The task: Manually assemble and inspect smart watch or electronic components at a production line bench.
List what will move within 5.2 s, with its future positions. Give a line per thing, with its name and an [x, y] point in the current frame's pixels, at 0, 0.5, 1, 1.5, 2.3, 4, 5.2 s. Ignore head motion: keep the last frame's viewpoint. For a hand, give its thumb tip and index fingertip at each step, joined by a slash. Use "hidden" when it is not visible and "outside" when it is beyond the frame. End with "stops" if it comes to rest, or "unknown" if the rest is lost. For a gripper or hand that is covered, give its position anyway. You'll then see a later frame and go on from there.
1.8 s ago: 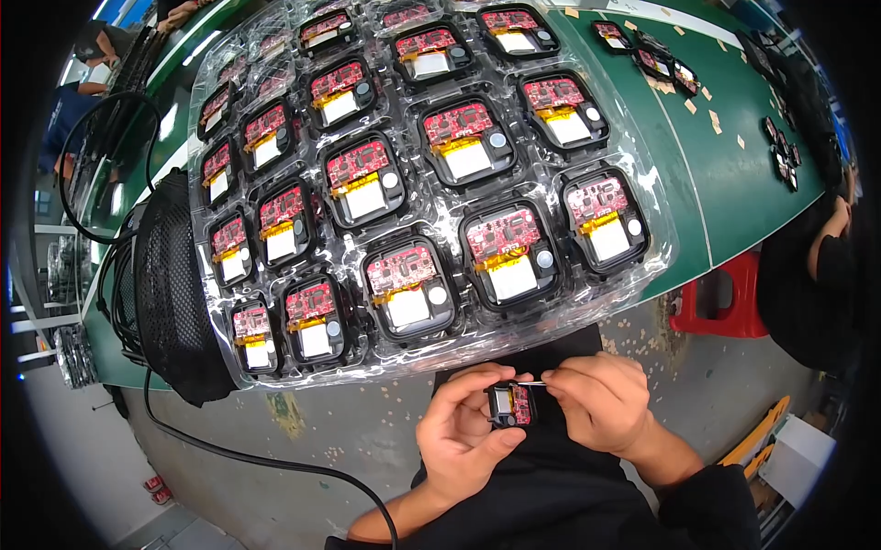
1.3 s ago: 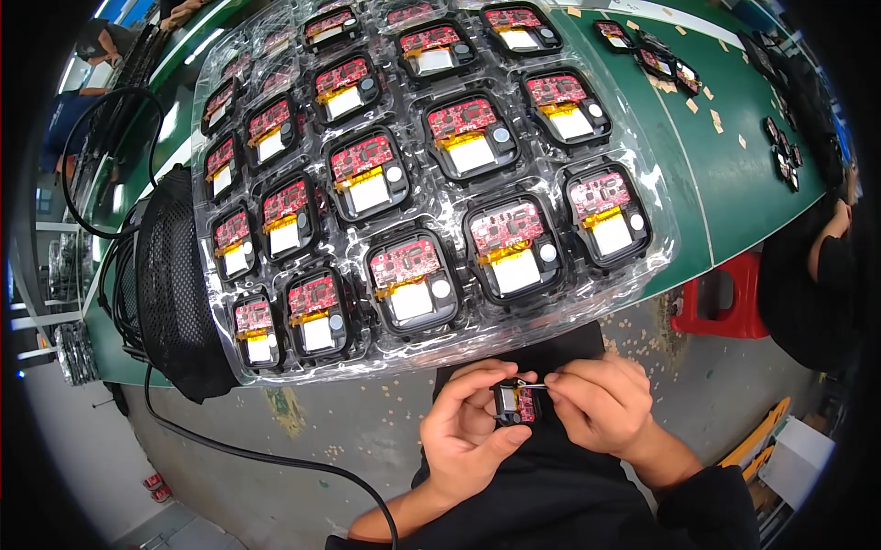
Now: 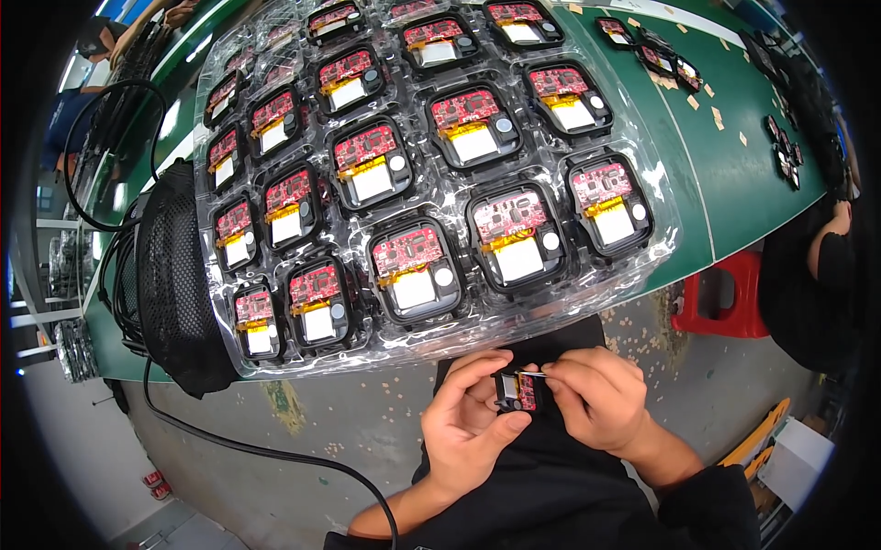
black smartwatch case with red circuit board: [518, 390] [518, 388] [523, 387] [519, 389] outside outside outside
black smartwatch case with red circuit board: [687, 74] [687, 74] [687, 74] [687, 74] hidden [570, 429] [529, 389]
metal tweezers: [540, 374] [540, 373] [544, 373] [549, 375] [684, 83] hidden [556, 373]
left hand: [529, 418]/[500, 357] [520, 416]/[495, 357] [527, 412]/[501, 355] [526, 420]/[502, 360] [549, 430]/[519, 399] [527, 450]/[559, 381] [528, 425]/[514, 355]
right hand: [552, 376]/[551, 369] [554, 377]/[554, 365] [560, 376]/[558, 365] [558, 379]/[557, 364] [622, 59]/[594, 1] [560, 453]/[558, 402] [573, 374]/[570, 365]

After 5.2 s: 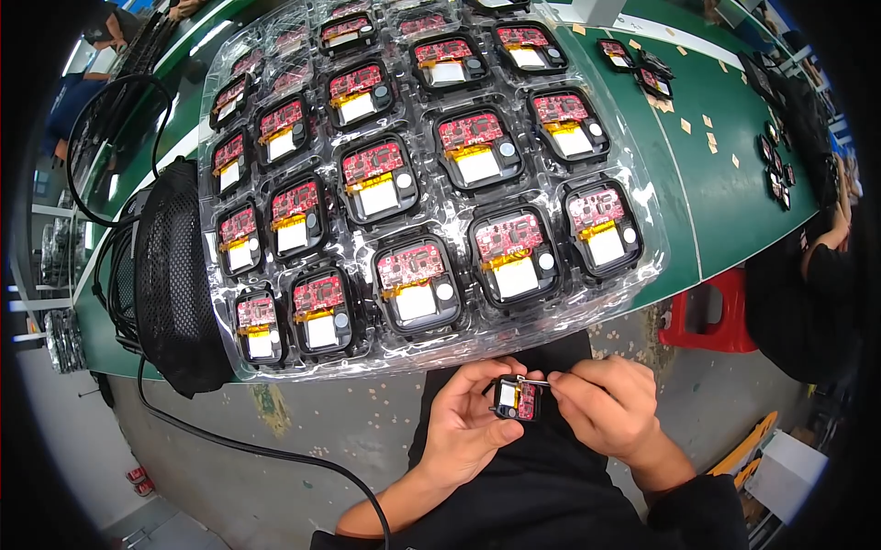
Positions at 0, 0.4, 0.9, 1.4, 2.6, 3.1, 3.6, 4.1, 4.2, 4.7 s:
black smartwatch case with red circuit board: [518, 399] [517, 399] [513, 393] [532, 451] [421, 9] stops
black smartwatch case with red circuit board: [654, 82] [654, 82] [654, 82] [654, 82] [654, 82] [671, 173] [679, 181] [549, 437] [545, 424] [522, 402]
metal tweezers: [544, 384] [544, 382] [535, 377] [586, 444] hidden [689, 205] [694, 220] [624, 463] [609, 461] [557, 388]
left hand: [515, 433]/[503, 366] [522, 433]/[505, 366] [526, 422]/[503, 365] [554, 439]/[536, 435] [555, 431]/[552, 421] [565, 427]/[558, 403] [559, 422]/[553, 395] [525, 459]/[562, 378] [529, 457]/[554, 380] [530, 438]/[512, 364]
right hand: [560, 385]/[557, 377] [552, 388]/[552, 376] [551, 382]/[548, 373] [539, 449]/[555, 422] [662, 33]/[660, 17] [669, 198]/[686, 179] [669, 213]/[700, 177] [563, 457]/[572, 419] [557, 461]/[570, 401] [560, 398]/[564, 376]

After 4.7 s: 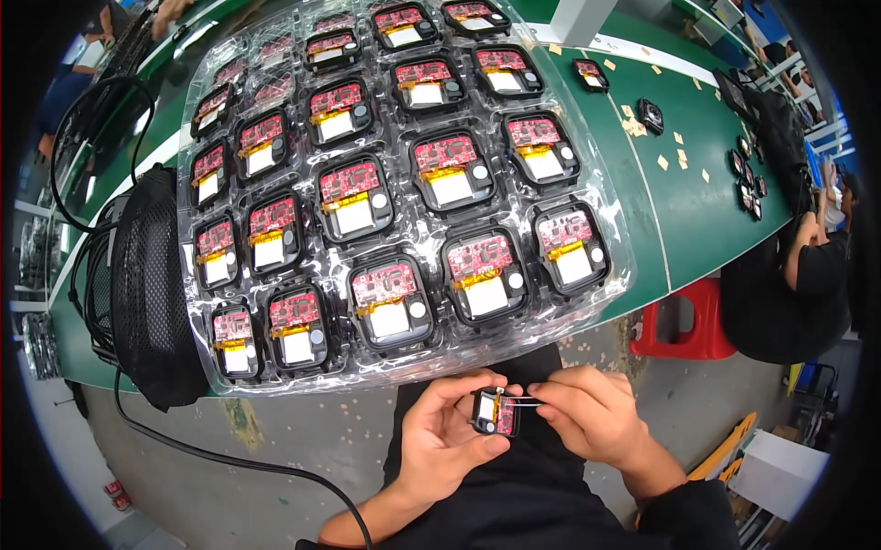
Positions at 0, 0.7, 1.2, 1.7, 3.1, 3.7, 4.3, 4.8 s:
black smartwatch case with red circuit board: [496, 414] [506, 410] [504, 409] [494, 413] [577, 390] [346, 159] [264, 81] [266, 77]
metal tweezers: [530, 400] [530, 394] [526, 394] [516, 398] [561, 345] [265, 103] [285, 93] [660, 109]
left hand: [506, 448]/[484, 378] [518, 445]/[494, 382] [515, 441]/[493, 379] [509, 441]/[480, 383] [524, 467]/[501, 471] [519, 450]/[521, 433] [529, 443]/[541, 423] [508, 428]/[519, 413]
right hand: [533, 409]/[537, 388] [529, 400]/[538, 387] [530, 398]/[537, 388] [523, 407]/[526, 390] [574, 375]/[588, 357] [312, 76]/[311, 74] [332, 65]/[307, 70] [652, 112]/[662, 101]

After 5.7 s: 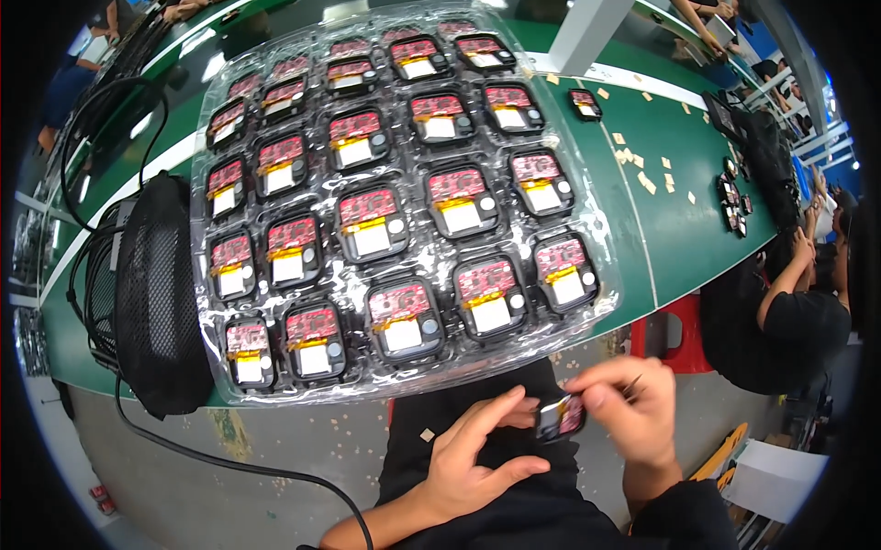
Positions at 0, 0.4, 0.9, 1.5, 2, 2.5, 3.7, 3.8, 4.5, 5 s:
black smartwatch case with red circuit board: [559, 417] [495, 421] [491, 422] [490, 422] [493, 422] [525, 445] [469, 28] [473, 26] [458, 21] [458, 21]
black smartwatch case with red circuit board: [585, 103] [585, 103] [585, 103] [585, 103] [585, 103] [585, 103] [585, 103] [585, 103] [628, 166] [551, 435]
metal tweezers: [630, 386] [563, 399] [514, 403] [513, 405] [509, 405] [552, 458] [482, 26] [494, 20] [644, 180] [599, 432]
left hand: [544, 461]/[518, 392] [507, 450]/[486, 387] [505, 449]/[482, 386] [504, 447]/[483, 387] [507, 446]/[484, 387] [512, 439]/[506, 423] [519, 435]/[503, 425] [519, 433]/[503, 423] [512, 436]/[492, 425] [538, 457]/[557, 456]
right hand: [582, 392]/[570, 380] [535, 421]/[549, 375] [534, 409]/[527, 395] [523, 412]/[525, 401] [530, 413]/[522, 398] [500, 455]/[514, 433] [503, 30]/[485, 27] [511, 25]/[483, 19] [617, 189]/[622, 147] [552, 474]/[546, 397]

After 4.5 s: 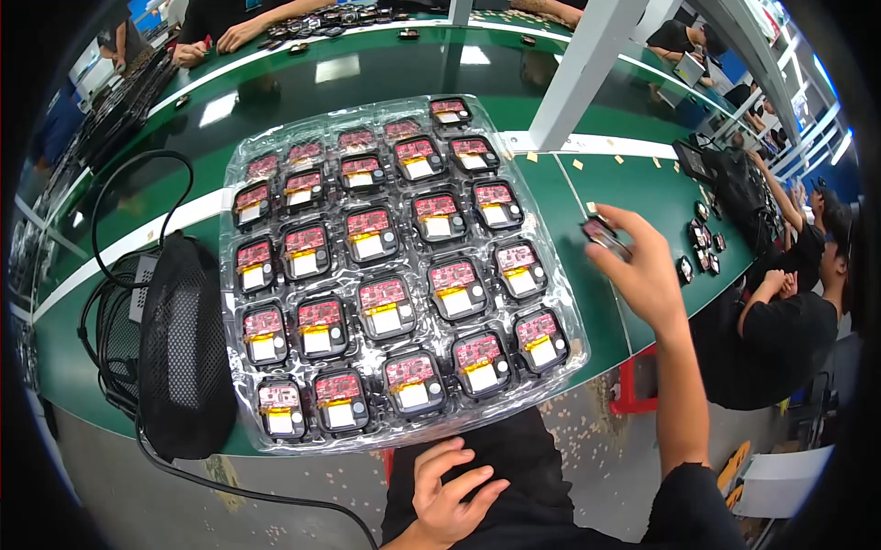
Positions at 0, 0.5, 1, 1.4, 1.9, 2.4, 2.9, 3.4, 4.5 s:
black smartwatch case with red circuit board: [600, 232] [552, 462] [526, 479] [476, 470] [478, 474] [486, 475] stops
metal tweezers: [615, 243] [584, 466] [543, 468] [511, 468] [496, 466] stops
left hand: [506, 476]/[487, 467] [531, 492]/[548, 488] [506, 500]/[515, 479] [465, 518]/[452, 452] [478, 517]/[451, 456] [484, 518]/[461, 459] [484, 510]/[460, 453] [488, 511]/[468, 458] [488, 504]/[467, 454]
right hand: [591, 254]/[595, 215] [545, 505]/[534, 440] [525, 500]/[488, 475] [515, 464]/[511, 450] [513, 466]/[507, 452] [516, 463]/[508, 450] [511, 464]/[509, 454] [504, 470]/[508, 457] [511, 466]/[515, 460]

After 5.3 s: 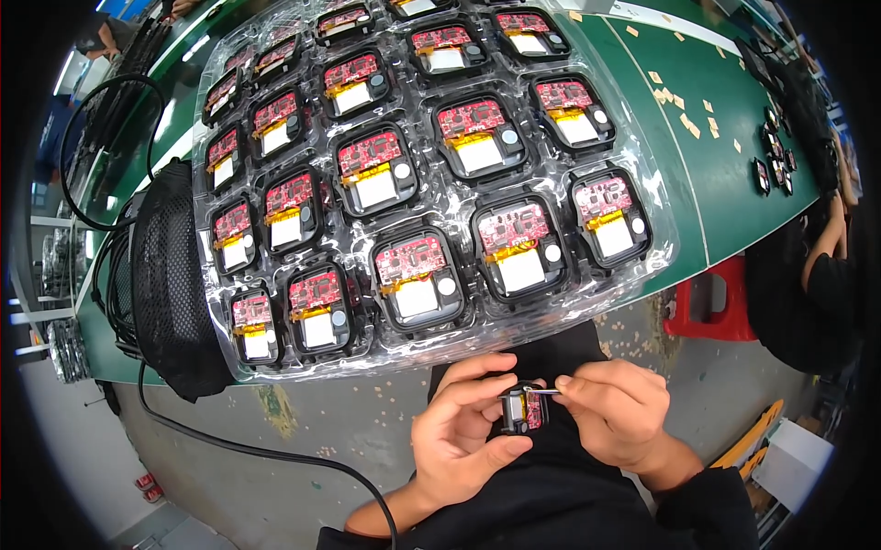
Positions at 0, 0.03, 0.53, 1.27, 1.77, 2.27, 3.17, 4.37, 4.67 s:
black smartwatch case with red circuit board: [524, 410] [524, 410] [526, 404] [528, 401] [386, 474] [211, 49] [229, 52] stops
black smartwatch case with red circuit board: [761, 175] [761, 175] [761, 175] [761, 175] [761, 175] [752, 181] [711, 204] [498, 426] [490, 394]
metal tweezers: [548, 392] [548, 392] [545, 385] [545, 382] [687, 274] [751, 202] [723, 232] [540, 445] [519, 376]
left hand: [528, 444]/[509, 375] [527, 445]/[510, 376] [529, 438]/[508, 371] [534, 437]/[510, 373] outside/[308, 446] [224, 54]/[195, 45] [155, 173]/[167, 137] [471, 439]/[514, 397] [496, 418]/[474, 366]
right hand: [555, 392]/[561, 380] [555, 393]/[561, 381] [552, 393]/[558, 377] [554, 386]/[559, 377] [727, 182]/[742, 161] [751, 193]/[754, 182] [708, 232]/[726, 227] [530, 431]/[530, 417] [532, 390]/[536, 368]

